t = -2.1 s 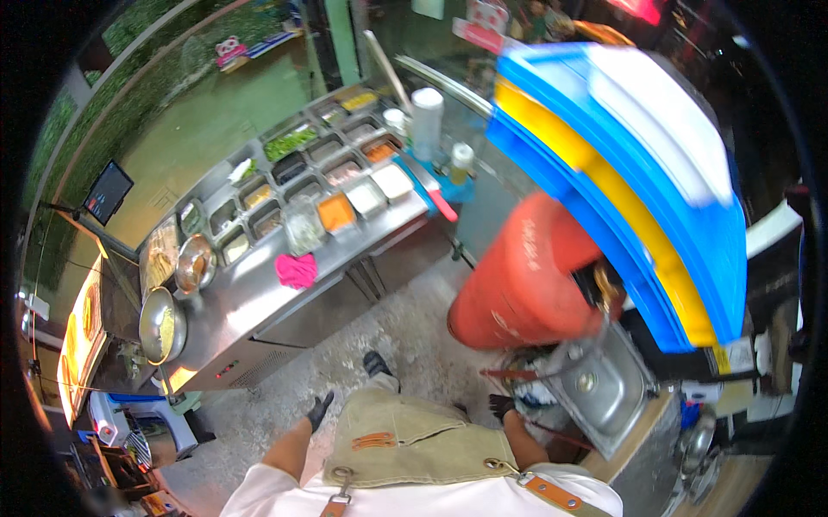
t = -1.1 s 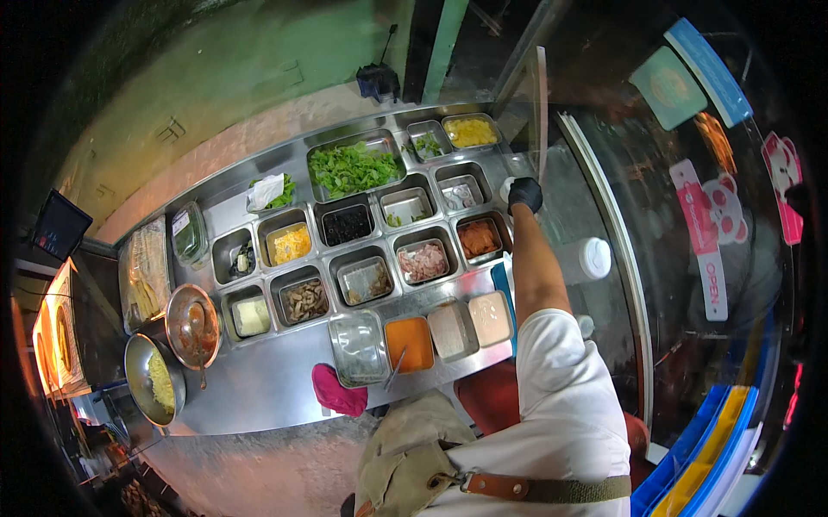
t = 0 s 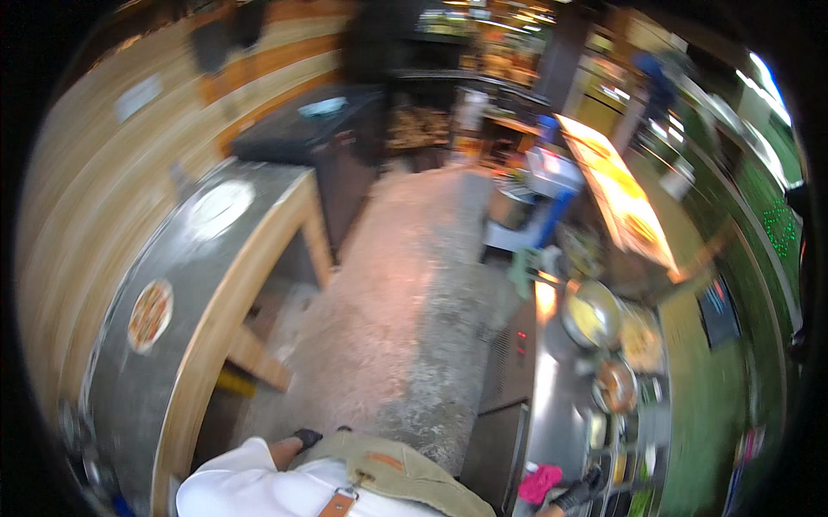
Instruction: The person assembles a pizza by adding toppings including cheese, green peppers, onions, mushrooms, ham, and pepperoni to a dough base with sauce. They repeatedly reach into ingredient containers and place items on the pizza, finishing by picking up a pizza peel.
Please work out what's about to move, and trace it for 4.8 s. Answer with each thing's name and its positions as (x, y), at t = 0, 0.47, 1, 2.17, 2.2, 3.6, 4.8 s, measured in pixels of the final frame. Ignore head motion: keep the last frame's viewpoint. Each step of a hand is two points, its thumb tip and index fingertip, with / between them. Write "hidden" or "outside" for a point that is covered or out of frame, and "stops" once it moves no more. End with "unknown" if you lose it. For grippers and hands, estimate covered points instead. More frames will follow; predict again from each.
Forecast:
left hand: (322, 436)/(320, 434) (277, 458)/(280, 461) (322, 464)/(326, 466) (280, 457)/(285, 454) (278, 456)/(283, 453) unknown
right hand: (592, 468)/(594, 463) (217, 208)/(213, 203) (106, 222)/(102, 220) (109, 243)/(104, 240) (111, 241)/(107, 238) (117, 255)/(111, 248) (402, 286)/(407, 285)

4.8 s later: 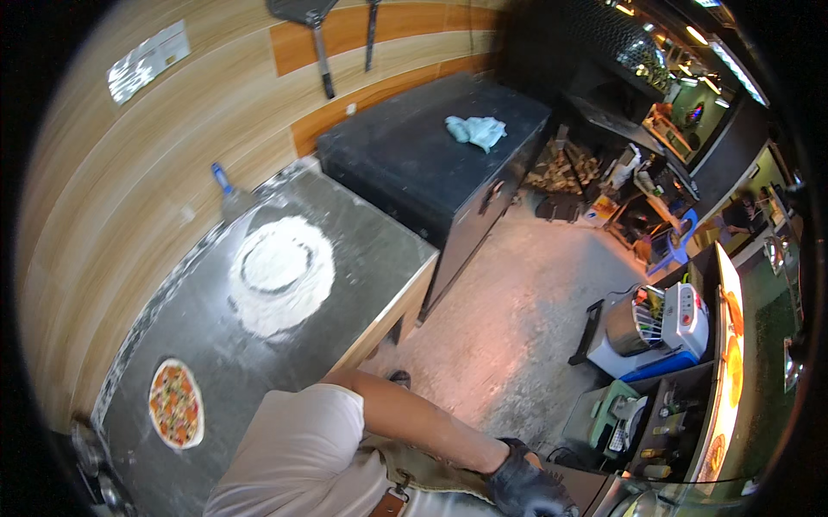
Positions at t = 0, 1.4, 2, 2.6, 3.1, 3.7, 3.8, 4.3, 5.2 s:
black perforated pizza peel: (371, 26) outside (294, 82) (232, 239) (258, 214) (258, 203) (257, 204) (250, 211) (196, 129)
left hand: outside (441, 241)/(424, 239) (382, 194)/(362, 196) (366, 333)/(359, 332) (382, 309)/(375, 310) (379, 293)/(371, 296) (380, 296)/(371, 299) (373, 299)/(365, 300) (337, 228)/(314, 235)
right hand: (493, 436)/(498, 429) (365, 7)/(365, 9) (356, 173)/(341, 172) (291, 217)/(286, 217) (172, 184)/(166, 189) (193, 185)/(191, 190) (200, 187)/(199, 190) (237, 219)/(233, 224) (360, 252)/(336, 261)

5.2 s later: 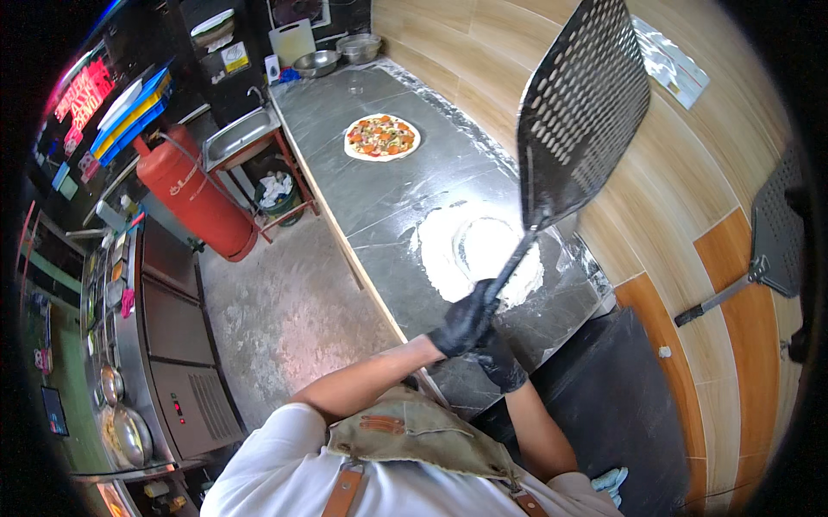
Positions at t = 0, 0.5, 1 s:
black perforated pizza peel: (580, 119) (509, 169) (463, 250)
left hand: (496, 308)/(494, 282) (385, 227)/(383, 218) (341, 186)/(337, 188)
right hand: (473, 334)/(472, 309) (558, 319)/(569, 295) (573, 342)/(571, 328)

